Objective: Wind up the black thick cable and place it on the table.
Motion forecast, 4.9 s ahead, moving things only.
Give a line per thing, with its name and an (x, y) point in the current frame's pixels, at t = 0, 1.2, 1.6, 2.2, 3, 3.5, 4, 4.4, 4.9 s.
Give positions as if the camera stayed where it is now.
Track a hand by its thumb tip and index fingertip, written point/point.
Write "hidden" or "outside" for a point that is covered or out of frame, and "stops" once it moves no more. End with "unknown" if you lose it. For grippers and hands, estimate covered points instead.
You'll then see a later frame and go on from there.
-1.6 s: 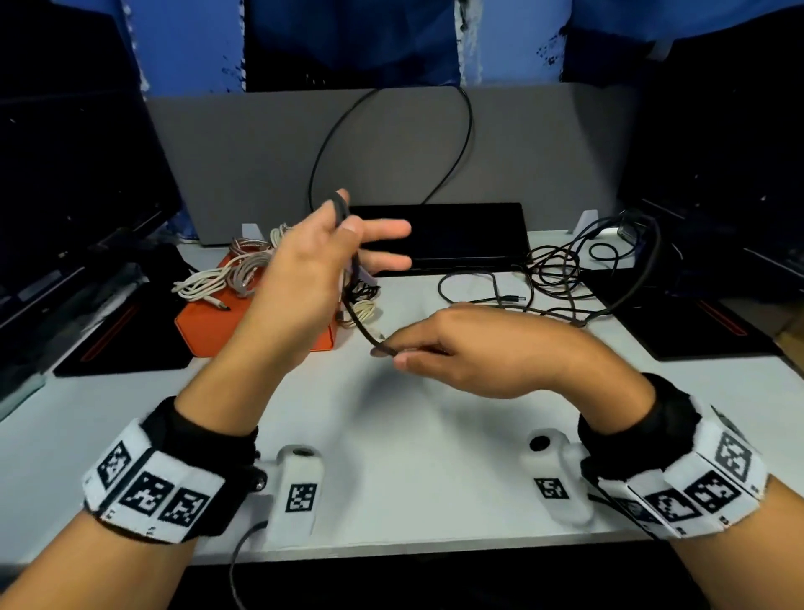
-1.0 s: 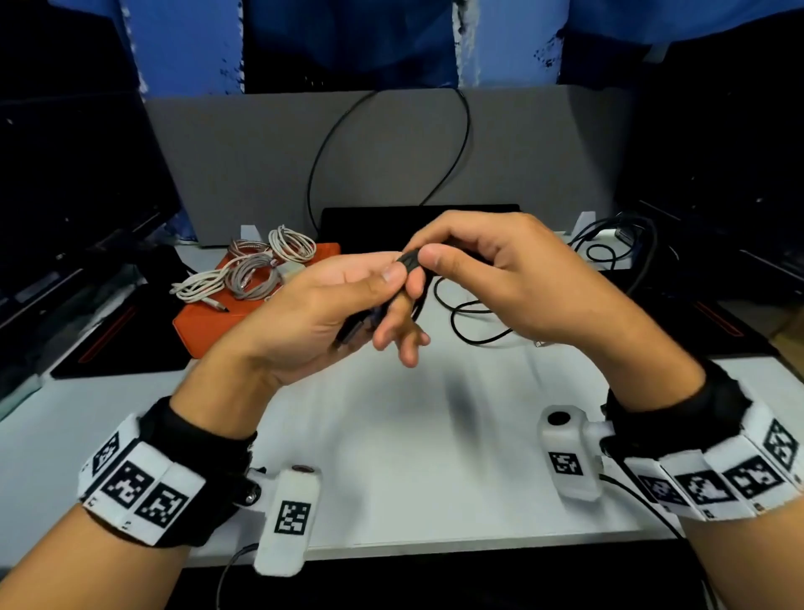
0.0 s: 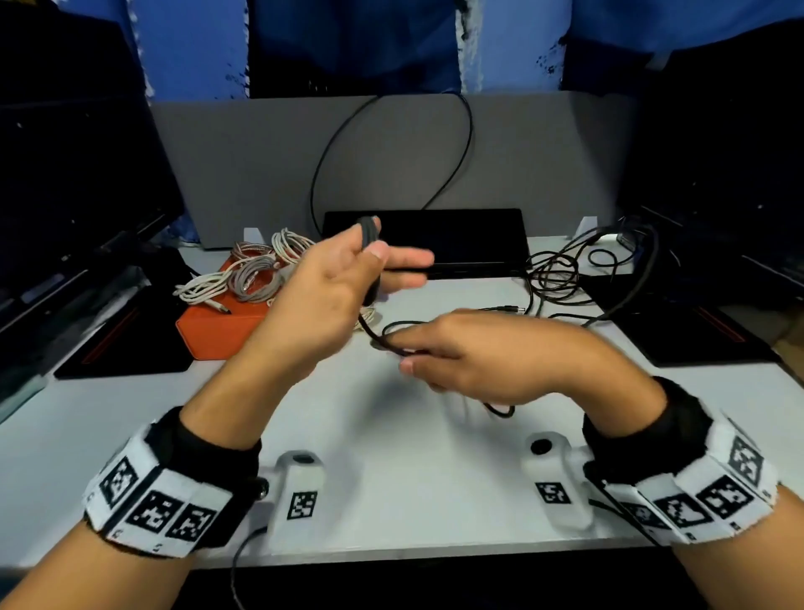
thick black braided cable: (371, 283) (396, 309) (359, 287) (399, 260) (367, 263) (381, 289) (401, 314) (399, 291) (345, 238)
left hand: (379, 243)/(403, 245) (390, 228)/(449, 237) (356, 229)/(380, 227) (397, 267)/(415, 286) (331, 197)/(394, 190) (396, 292)/(406, 329) (403, 250)/(456, 267) (364, 222)/(417, 212) (377, 244)/(413, 249)
right hand: (405, 359)/(414, 369) (438, 224)/(435, 270) (393, 363)/(408, 377) (420, 241)/(407, 271) (410, 274)/(402, 300) (411, 312)/(421, 328) (421, 250)/(398, 294) (421, 236)/(417, 289) (384, 351)/(399, 373)

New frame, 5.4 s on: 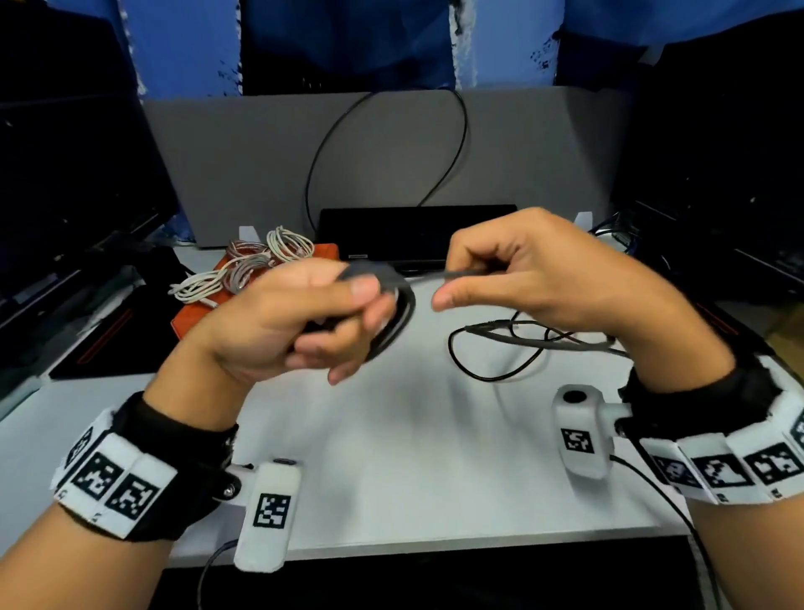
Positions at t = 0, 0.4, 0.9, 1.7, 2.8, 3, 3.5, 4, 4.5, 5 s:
thick black braided cable: (387, 299) (357, 242) (408, 306) (375, 277) (344, 257) (364, 261) (423, 290) (394, 285) (417, 267) (407, 275)
left hand: (382, 279)/(386, 334) (322, 200)/(330, 218) (394, 249)/(389, 295) (399, 268)/(403, 311) (327, 194)/(371, 193) (403, 272)/(405, 274) (405, 250)/(413, 304) (394, 224)/(425, 280) (388, 247)/(413, 272) (376, 228)/(428, 261)
right hand: (429, 306)/(463, 307) (494, 259)/(507, 182) (410, 246)/(380, 261) (402, 295)/(409, 303) (379, 333)/(389, 354) (390, 330)/(399, 350) (421, 226)/(382, 281) (418, 223)/(414, 280) (436, 207)/(450, 260) (426, 220)/(427, 269)

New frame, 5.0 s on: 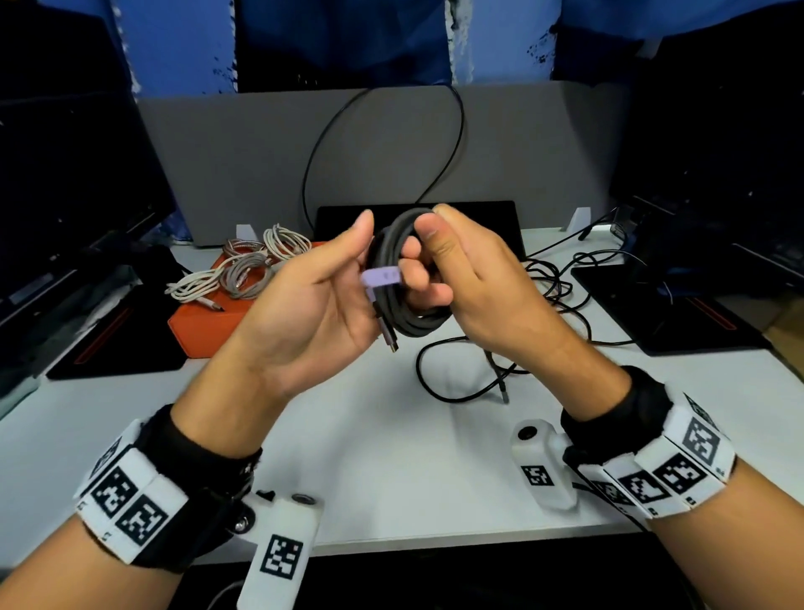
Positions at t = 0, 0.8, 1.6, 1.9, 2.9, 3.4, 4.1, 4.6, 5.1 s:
thick black braided cable: (402, 272) (349, 232) (395, 261) (410, 255) (428, 260) (418, 274) (446, 285) (454, 275) (456, 280)
left hand: (370, 225)/(423, 257) (373, 250)/(363, 271) (350, 221)/(374, 251) (368, 230)/(392, 259) (408, 262)/(425, 270) (396, 254)/(401, 274) (405, 286)/(417, 317) (412, 296)/(419, 303) (422, 290)/(434, 290)
right hand: (421, 216)/(423, 265) (370, 335)/(381, 355) (399, 236)/(384, 287) (421, 201)/(392, 259) (434, 201)/(437, 206) (433, 197)/(432, 228) (438, 195)/(451, 231) (439, 199)/(446, 223) (443, 200)/(450, 231)

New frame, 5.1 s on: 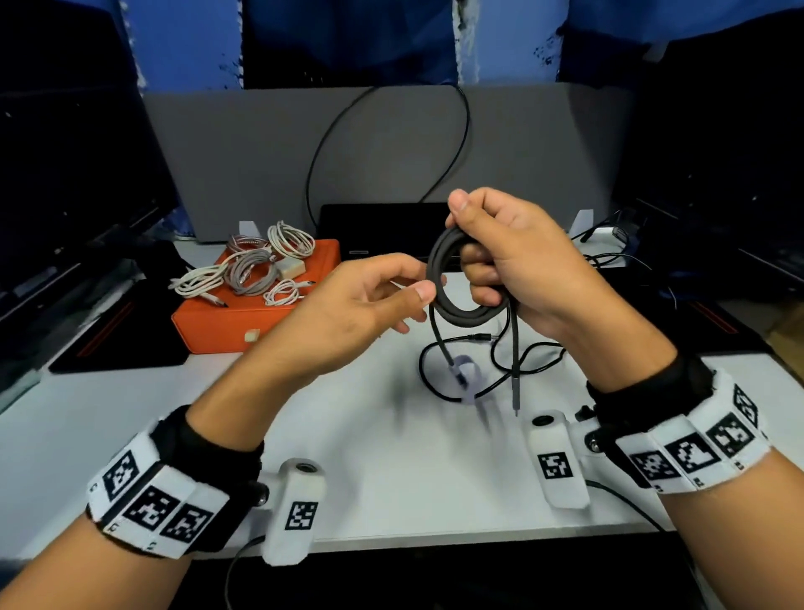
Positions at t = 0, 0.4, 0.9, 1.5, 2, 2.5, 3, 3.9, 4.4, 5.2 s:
thick black braided cable: (462, 279) (440, 284) (460, 271) (438, 272) (435, 265) (437, 276) (429, 280) (451, 268) (437, 277) (419, 280)
left hand: (429, 289)/(440, 289) (424, 285)/(431, 278) (434, 352)/(432, 355) (422, 262)/(403, 269) (414, 239)/(402, 249) (435, 281)/(411, 289) (424, 264)/(399, 259) (424, 264)/(443, 277) (454, 280)/(455, 299) (403, 252)/(401, 280)
right hand: (451, 199)/(457, 230) (439, 204)/(443, 237) (469, 180)/(485, 220) (464, 199)/(466, 234) (465, 184)/(460, 221) (456, 203)/(453, 236) (454, 206)/(452, 240) (467, 196)/(480, 241) (453, 195)/(462, 231) (447, 197)/(429, 232)

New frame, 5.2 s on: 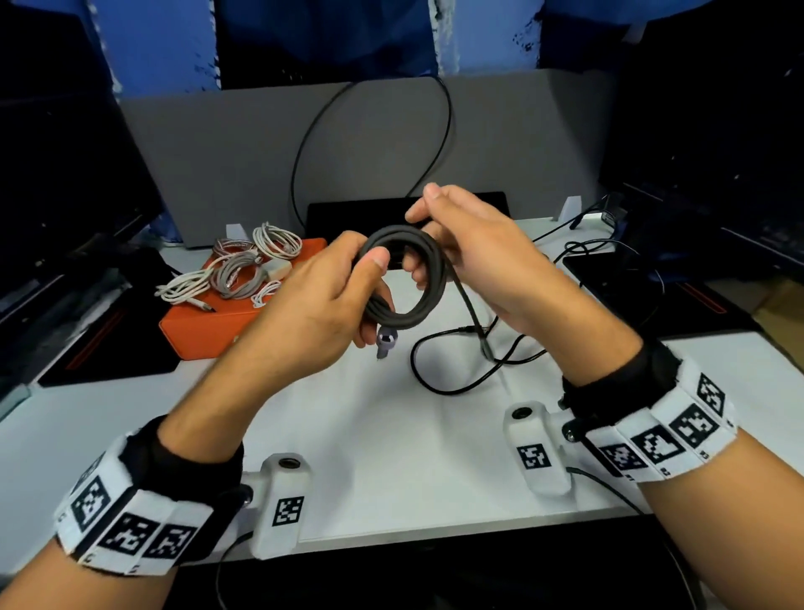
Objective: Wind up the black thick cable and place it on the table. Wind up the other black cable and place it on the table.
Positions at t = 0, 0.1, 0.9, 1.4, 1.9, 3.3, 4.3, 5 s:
thick black braided cable: (401, 275) (381, 258) (387, 261) (360, 265) (339, 236) (354, 278) (404, 257) (404, 257)
thin black cable: (490, 347) (490, 347) (490, 347) (490, 347) (490, 347) (490, 347) (510, 326) (493, 259)
left hand: (383, 248)/(383, 276) (367, 235)/(364, 267) (371, 237)/(365, 268) (353, 238)/(341, 269) (314, 212)/(338, 240) (393, 326)/(378, 318) (418, 284)/(404, 286) (475, 243)/(457, 268)
right hand: (425, 190)/(409, 226) (417, 218)/(409, 237) (414, 222)/(400, 267) (391, 303)/(377, 303) (401, 244)/(362, 253) (400, 282)/(397, 288) (506, 351)/(502, 324) (489, 227)/(475, 270)

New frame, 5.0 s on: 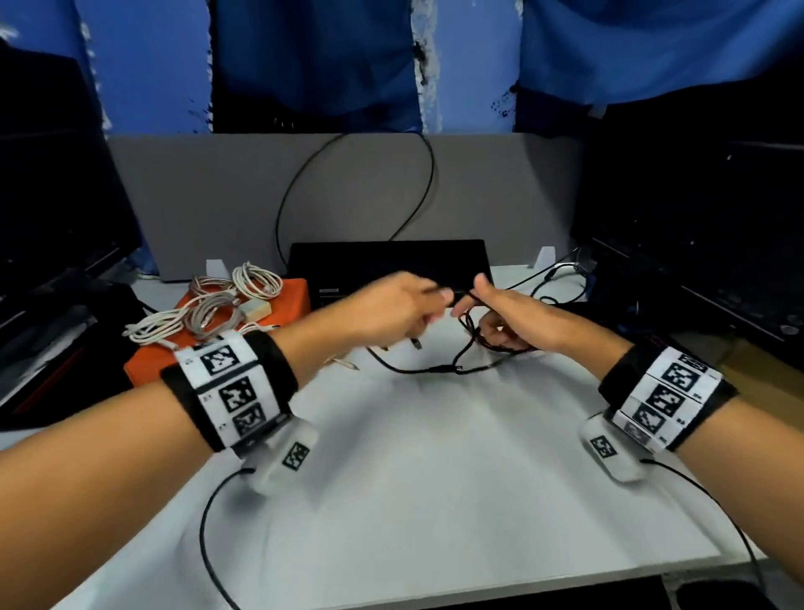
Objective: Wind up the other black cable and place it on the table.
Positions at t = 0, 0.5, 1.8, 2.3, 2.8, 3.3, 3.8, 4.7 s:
thin black cable: (467, 337) (553, 213) (509, 206) (489, 215) (517, 253) (516, 275) (517, 305) (519, 325)
left hand: (454, 296)/(435, 320) (248, 11)/(266, 66) outside (367, 81)/(364, 156) (511, 219)/(488, 232) (523, 241)/(505, 257) (487, 256)/(484, 267) (438, 214)/(479, 199)
right hand: (468, 280)/(454, 319) (555, 220)/(554, 258) (532, 229)/(528, 259) (568, 168)/(529, 221) (630, 87)/(588, 98) outside/(578, 1) (586, 136)/(582, 162) (488, 230)/(475, 226)

